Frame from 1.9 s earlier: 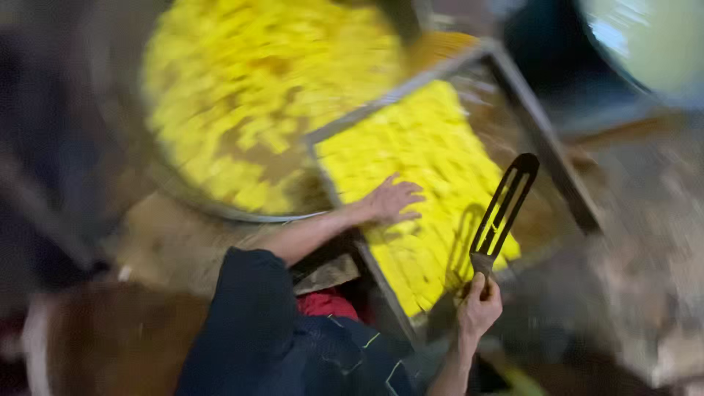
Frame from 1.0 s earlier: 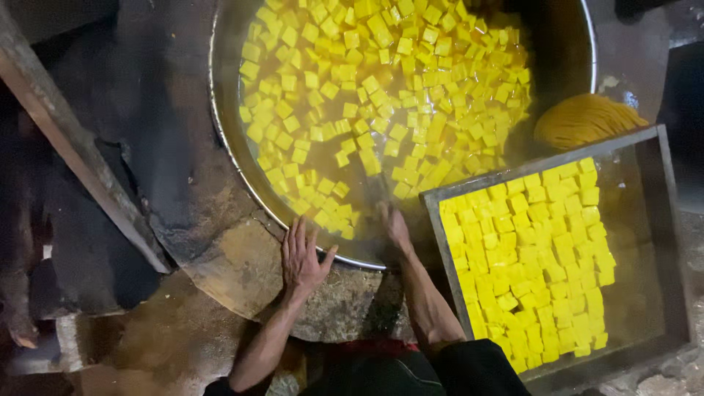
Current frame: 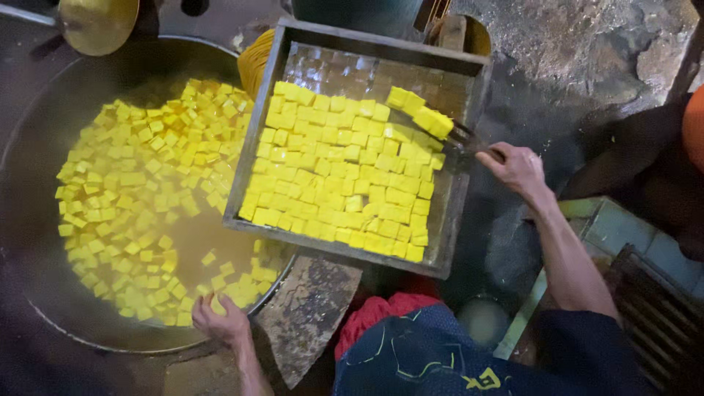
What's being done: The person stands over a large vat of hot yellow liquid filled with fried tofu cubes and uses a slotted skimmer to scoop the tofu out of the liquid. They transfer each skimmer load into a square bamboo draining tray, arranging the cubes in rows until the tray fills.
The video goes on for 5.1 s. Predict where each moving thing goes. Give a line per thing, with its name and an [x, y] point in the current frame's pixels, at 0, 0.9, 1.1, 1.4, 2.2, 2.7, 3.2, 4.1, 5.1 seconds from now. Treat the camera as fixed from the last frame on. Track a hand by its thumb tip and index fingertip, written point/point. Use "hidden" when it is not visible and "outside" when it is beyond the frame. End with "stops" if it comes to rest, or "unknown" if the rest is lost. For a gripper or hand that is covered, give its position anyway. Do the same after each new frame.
long black slotted skimmer: [442, 128] [504, 126] [500, 153] [423, 132] [249, 233] [221, 195] [222, 234] [130, 154] [347, 92]
row of yellow tofu cubes: hidden hidden hidden hidden hidden [202, 183] [208, 233] [89, 137] [305, 90]
left hand: [223, 295]/[211, 294] [458, 132]/[458, 104] [451, 136]/[446, 126] [336, 208]/[325, 199] [257, 288]/[237, 292] [260, 290]/[241, 291] [260, 289]/[243, 290] [251, 298]/[236, 301] [238, 201]/[227, 192]
right hand: [477, 155]/[488, 149] [522, 174]/[532, 169] [521, 205]/[520, 204] [449, 189]/[447, 193] [263, 242]/[280, 245] [233, 220]/[245, 218] [244, 245]/[258, 246] [188, 179]/[195, 182] [372, 115]/[381, 109]

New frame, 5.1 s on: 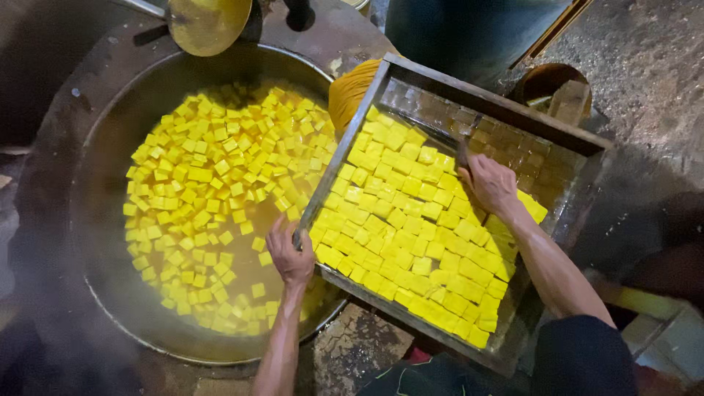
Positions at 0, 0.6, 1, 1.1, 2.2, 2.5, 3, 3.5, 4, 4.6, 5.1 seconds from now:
long black slotted skimmer: [440, 139] [480, 159] [463, 171] [389, 164] [243, 223] [272, 248] [227, 252] [293, 202] [496, 152] [499, 168] [260, 259]
row of yellow tofu cubes: hidden hidden hidden hidden [229, 202] [273, 249] [215, 251] [283, 191] [480, 140] [460, 155] hidden
left hand: [304, 232]/[295, 221] [405, 136]/[389, 106] [365, 179]/[351, 163] [297, 248]/[281, 240] [296, 328]/[273, 321] [297, 324]/[278, 318] [294, 326]/[273, 321] [285, 330]/[266, 323] [382, 270]/[364, 249] [381, 265]/[362, 249] [283, 313]/[259, 309]
right hand: [462, 170]/[473, 164] [501, 217]/[511, 210] [482, 233]/[491, 224] [422, 229]/[422, 225] [270, 258]/[274, 258] [300, 265]/[311, 259] [253, 258]/[253, 249] [351, 241]/[353, 235] [534, 187]/[544, 181] [526, 197]/[534, 187] [302, 276]/[310, 275]

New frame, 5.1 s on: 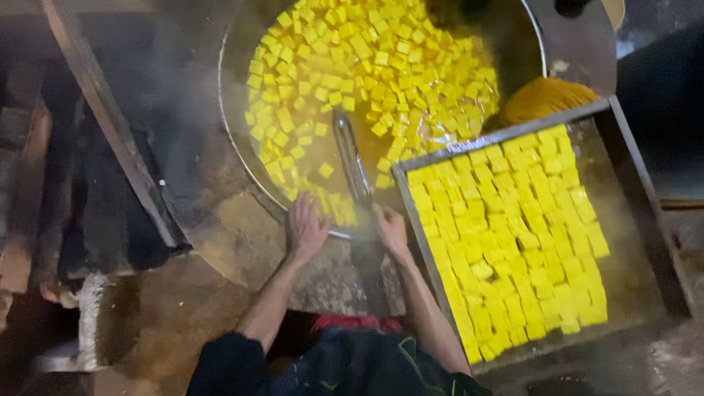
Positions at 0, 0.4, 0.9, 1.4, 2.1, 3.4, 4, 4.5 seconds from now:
long black slotted skimmer: [354, 163] [352, 158] [339, 105] [346, 137] [354, 88] [612, 390] outside outside
row of yellow tofu cubes: hidden hidden [336, 76] [346, 132] [355, 70] [603, 319] [605, 313] [607, 307]
left hand: [333, 216]/[317, 196] [332, 230]/[315, 210] [335, 236]/[318, 213] [333, 235]/[318, 214] [322, 232]/[306, 216] [585, 338]/[609, 321] [616, 313]/[626, 294] [579, 342]/[601, 321]
right hand: [375, 205]/[374, 209] [351, 174]/[360, 184] [337, 122]/[345, 128] [355, 174]/[357, 185] [353, 136]/[355, 141] outside outside outside

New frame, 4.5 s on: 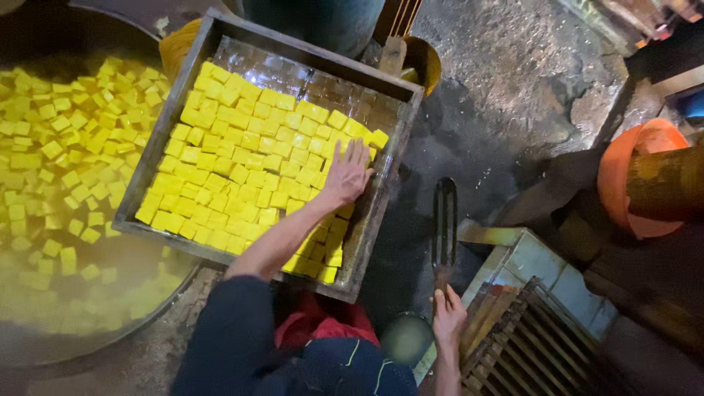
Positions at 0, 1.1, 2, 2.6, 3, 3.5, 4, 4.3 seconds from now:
long black slotted skimmer: [443, 236] [150, 232] [90, 226] [129, 215] [94, 195] [109, 121] [276, 69] [279, 84]
row of yellow tofu cubes: hidden hidden [43, 228] [127, 213] [79, 180] [94, 108] [257, 58] [252, 77]
left hand: [372, 170]/[366, 143] [155, 284]/[130, 286] [168, 288]/[158, 289] [159, 294]/[142, 292] [180, 304]/[161, 299] [168, 275]/[143, 267] [228, 220]/[206, 204] [225, 221]/[204, 205]
right hand: [439, 289]/[446, 280] [165, 239]/[189, 233] [106, 232]/[121, 223] [141, 238]/[154, 234] [97, 213]/[110, 209] [171, 170]/[179, 164] [310, 105]/[313, 91] [317, 116]/[316, 103]

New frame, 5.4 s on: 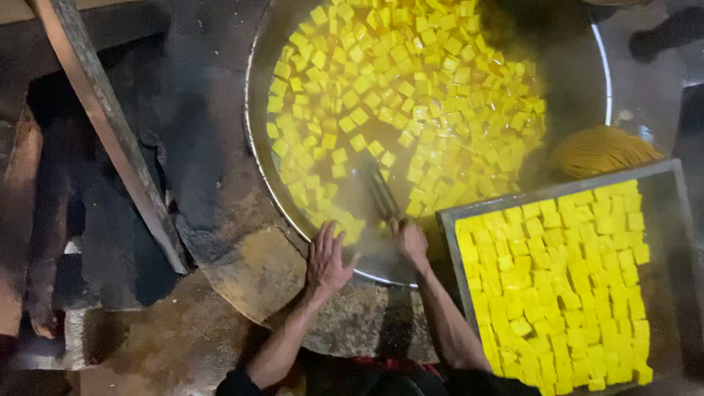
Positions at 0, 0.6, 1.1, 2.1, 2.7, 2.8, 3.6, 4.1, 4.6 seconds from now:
long black slotted skimmer: [380, 189] [376, 172] [388, 192] [627, 244] [635, 261] [637, 265] [384, 191] [400, 129] [380, 198]
row of yellow tofu cubes: hidden [378, 162] [391, 187] [638, 228] [623, 234] [627, 235] hidden hidden hidden
row of yellow tofu cubes: hidden hidden hidden hidden hidden hidden hidden [407, 98] [379, 194]
left hand: [359, 255]/[342, 230] [361, 265]/[346, 240] [359, 270]/[346, 246] [468, 290]/[475, 268] [470, 288]/[475, 264] [470, 290]/[474, 265] [358, 252]/[345, 228] [364, 258]/[348, 233] [364, 258]/[349, 234]
right hand: [390, 215]/[399, 220] [383, 215]/[388, 214] [381, 210]/[373, 220] [603, 295]/[607, 300] [614, 305]/[624, 298] [618, 307]/[634, 300] [389, 221]/[385, 233] [389, 169]/[387, 174] [388, 223]/[395, 225]

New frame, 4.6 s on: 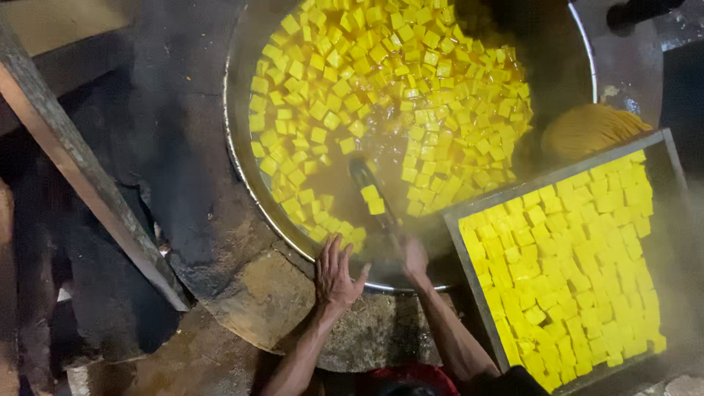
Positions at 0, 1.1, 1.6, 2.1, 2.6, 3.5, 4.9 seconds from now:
long black slotted skimmer: [375, 202] [452, 194] [660, 316] [678, 310] [655, 343] [380, 202] [467, 162]
row of yellow tofu cubes: [373, 199] [430, 161] [660, 286] [642, 277] [642, 277] hidden hidden
left hand: [367, 266]/[348, 244] [370, 266]/[353, 241] [505, 332]/[513, 305] [485, 332]/[485, 307] [433, 293]/[424, 270] [390, 293]/[371, 267] [354, 285]/[338, 268]
right hand: [386, 227]/[393, 227] [472, 257]/[468, 241] [664, 355]/[659, 351] [653, 343]/[665, 348] [641, 384]/[654, 388] [384, 217]/[391, 221] [457, 237]/[461, 229]

